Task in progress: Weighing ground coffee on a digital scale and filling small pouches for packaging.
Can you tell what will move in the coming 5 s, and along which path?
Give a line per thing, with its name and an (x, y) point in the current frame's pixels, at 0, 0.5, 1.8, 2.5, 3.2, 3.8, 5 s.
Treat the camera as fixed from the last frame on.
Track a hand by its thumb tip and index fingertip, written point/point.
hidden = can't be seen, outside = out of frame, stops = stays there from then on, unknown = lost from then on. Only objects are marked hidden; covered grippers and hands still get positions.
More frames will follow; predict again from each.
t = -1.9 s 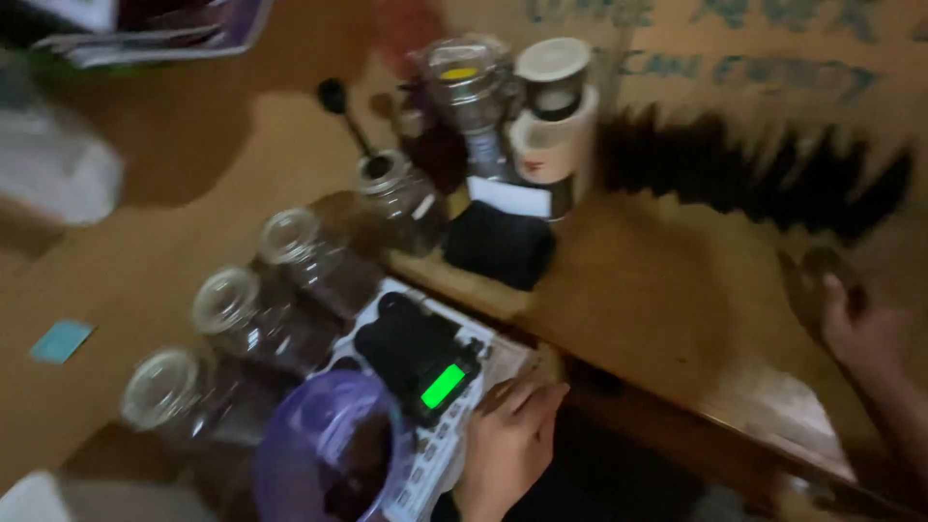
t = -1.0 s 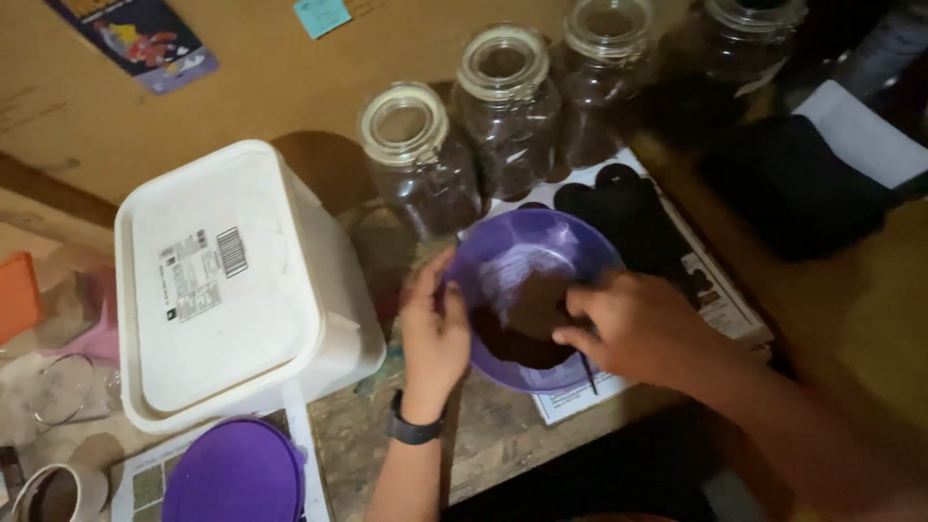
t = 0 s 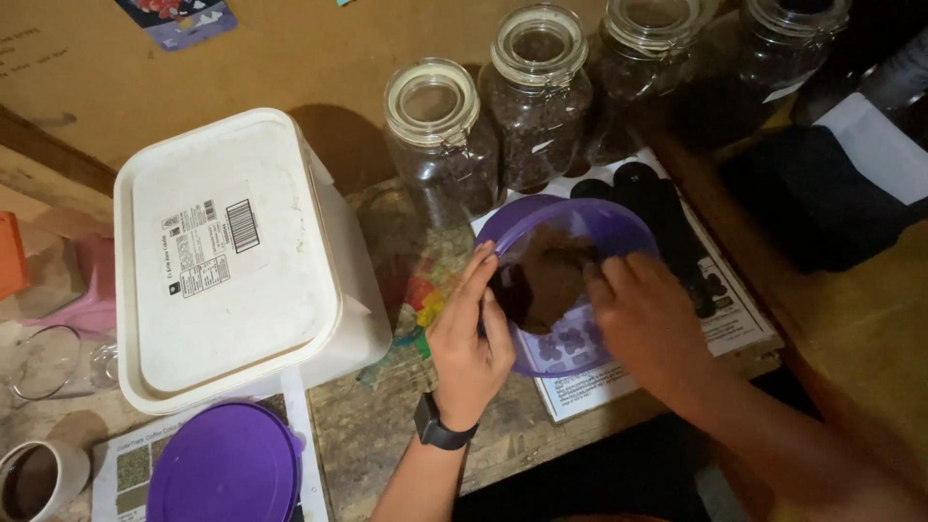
translucent purple bowl: (566, 286) (581, 290) (577, 281) (569, 281) (565, 283) (548, 288) (556, 303)
black spoon: (583, 261) (564, 290) (602, 256) (605, 276) (582, 280) (615, 295) (618, 15)
left hand: (484, 295)/(494, 257) (496, 298)/(508, 265) (487, 302)/(495, 271) (494, 305)/(499, 275) (482, 298)/(483, 267) (452, 284)/(456, 249) (465, 282)/(472, 251)
right hand: (603, 292)/(593, 283) (571, 317)/(564, 316) (633, 291)/(619, 270) (631, 322)/(616, 282) (616, 332)/(582, 298) (677, 316)/(637, 306) (644, 11)/outside

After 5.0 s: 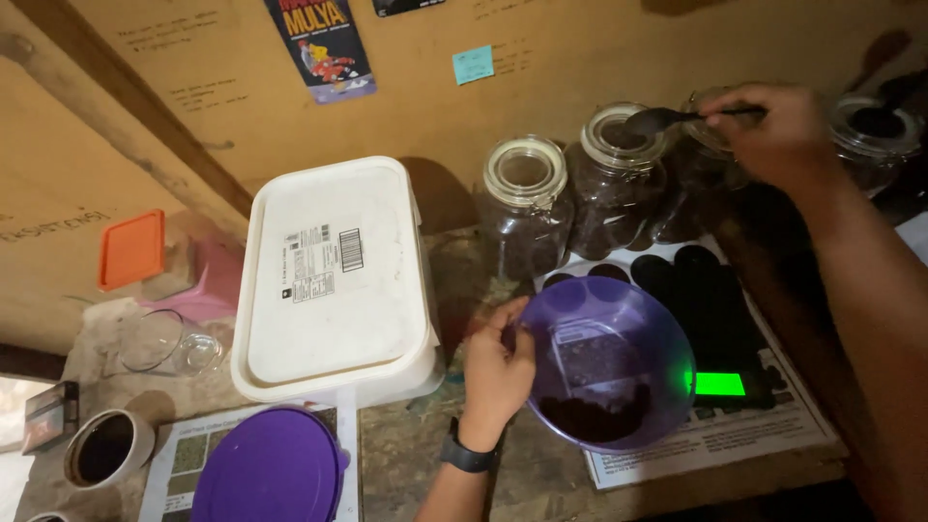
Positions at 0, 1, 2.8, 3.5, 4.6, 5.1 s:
translucent purple bowl: (602, 364) (573, 344) stops
black spoon: (684, 117) (650, 112) stops
white plastic tub: (352, 302) (352, 302) (352, 302) (352, 302) (331, 292) (333, 308)
white rectangular tub lid: (331, 280) (331, 280) outside (240, 504) outside outside
left hand: (521, 329)/(530, 301) (469, 281)/(447, 281) outside (157, 454)/(165, 472) (243, 418)/(221, 358) (262, 470)/(215, 405)
right hand: (710, 118)/(707, 109) (654, 484)/(637, 463) (646, 446)/(641, 427) (598, 427)/(598, 404) (499, 451)/(496, 429) (375, 386)/(377, 407)

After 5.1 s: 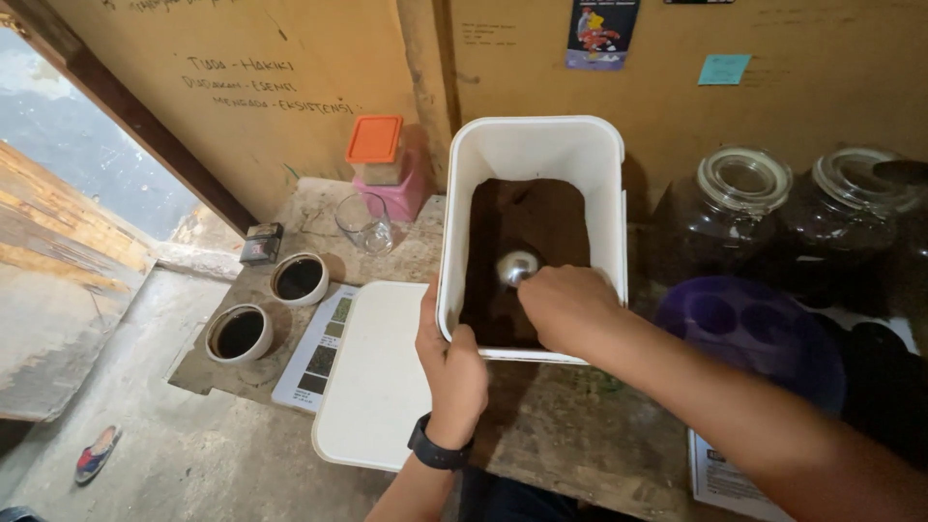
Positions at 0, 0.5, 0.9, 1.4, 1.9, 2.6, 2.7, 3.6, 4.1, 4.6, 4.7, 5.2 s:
metal scoop: (518, 270) (517, 251) (519, 248) (540, 207) (527, 256) (563, 264) (565, 268) (540, 299) (539, 307) (556, 294) (558, 292) (561, 282)
left hand: (460, 332)/(442, 270) (459, 332)/(445, 270) (460, 331)/(445, 269) (459, 339)/(449, 277) (460, 331)/(448, 271) (461, 350)/(444, 288) (462, 351)/(444, 288) (472, 350)/(448, 288) (477, 347)/(454, 286) (476, 342)/(455, 283) stops
right hand: (557, 311)/(553, 329) (560, 296)/(543, 259) (562, 272)/(553, 265) (581, 226)/(575, 223) (566, 277)/(561, 289) (602, 291)/(596, 315) (602, 296)/(597, 322) (600, 329)/(589, 350) (581, 326)/(592, 346) (603, 307)/(633, 316) (612, 306)/(630, 307) (631, 304)/(651, 306)

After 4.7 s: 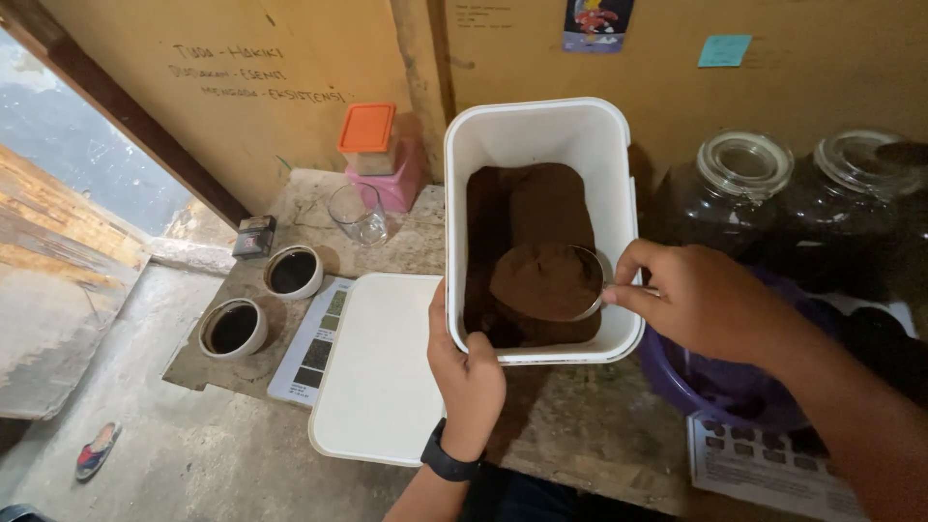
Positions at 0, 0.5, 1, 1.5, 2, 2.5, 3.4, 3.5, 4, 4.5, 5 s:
metal scoop: (554, 283) (561, 272) (574, 252) (581, 250) (730, 282) (741, 357) (844, 355) (866, 347) (570, 220) (514, 218) (530, 305)
right hand: (608, 297)/(627, 297) (628, 294)/(648, 296) (646, 282)/(665, 286) (660, 286)/(682, 292) (843, 342)/(867, 344) (794, 392)/(808, 385) outside outside (643, 268)/(621, 243) (552, 247)/(550, 250) (602, 304)/(604, 325)

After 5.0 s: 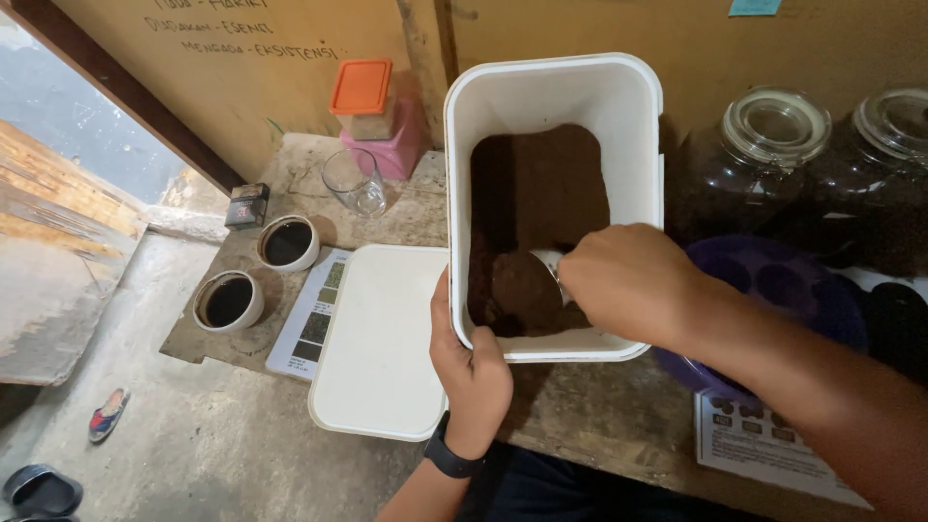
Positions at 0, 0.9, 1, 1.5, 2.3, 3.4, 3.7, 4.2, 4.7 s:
metal scoop: (536, 283) (529, 284) (530, 286) (531, 278) (582, 259) (625, 251) (723, 270) (782, 327) (808, 313)
left hand: (473, 332)/(449, 264) (474, 327)/(449, 265) (476, 327)/(450, 264) (475, 328)/(451, 263) (478, 323)/(452, 261) (479, 316)/(460, 256) (478, 315)/(452, 261) (486, 315)/(464, 252) (488, 315)/(465, 250)
right hand: (613, 282)/(615, 304) (610, 308)/(592, 330) (608, 309)/(593, 324) (574, 295)/(614, 314) (655, 289)/(671, 290) (737, 299)/(749, 297) (850, 337)/(872, 334) (874, 380)/(881, 380) (862, 365)/(859, 345)

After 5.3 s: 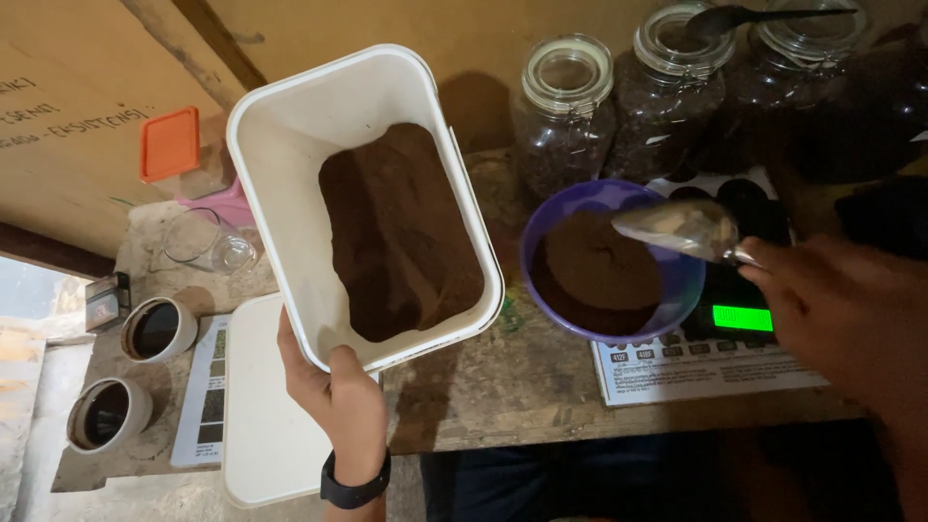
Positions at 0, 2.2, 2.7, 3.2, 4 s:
white plastic tub: (365, 210) (373, 182) (376, 188) (387, 194) (386, 190)
metal scoop: (682, 231) (411, 227) stops
left hand: (338, 354)/(297, 292) (333, 312)/(287, 254) (329, 293)/(285, 238) (322, 272)/(303, 218) (305, 253)/(297, 204)

